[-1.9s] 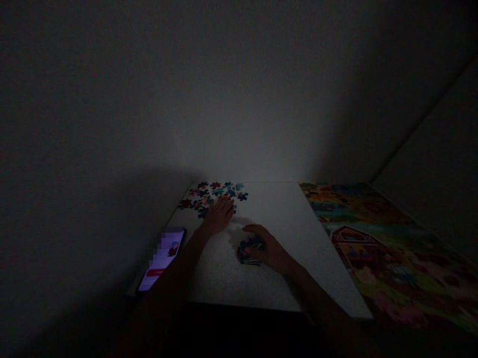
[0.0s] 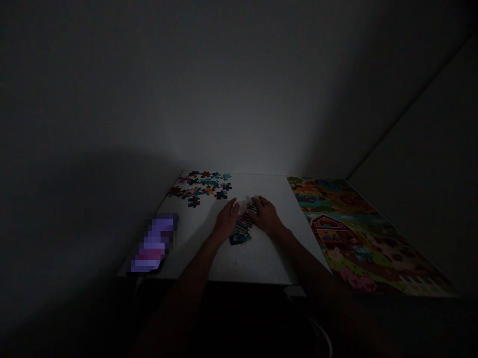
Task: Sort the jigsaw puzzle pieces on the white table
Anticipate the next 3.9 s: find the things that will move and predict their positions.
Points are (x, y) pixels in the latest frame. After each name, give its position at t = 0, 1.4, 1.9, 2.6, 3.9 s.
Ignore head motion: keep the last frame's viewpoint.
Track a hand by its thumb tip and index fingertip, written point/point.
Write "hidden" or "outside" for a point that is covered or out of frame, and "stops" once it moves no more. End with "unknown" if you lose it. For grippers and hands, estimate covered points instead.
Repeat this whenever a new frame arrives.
stack of jigsaw puzzle pieces: (244, 222) (265, 204) (266, 206) (269, 199) (259, 205)
left hand: (239, 205)/(240, 200) (259, 190)/(262, 188) (274, 232)/(280, 223) (262, 193)/(262, 186) (261, 229)/(262, 214)
right hand: (246, 210)/(251, 199) (253, 225)/(259, 211) (262, 189)/(256, 197) (271, 201)/(286, 196) (265, 190)/(263, 188)

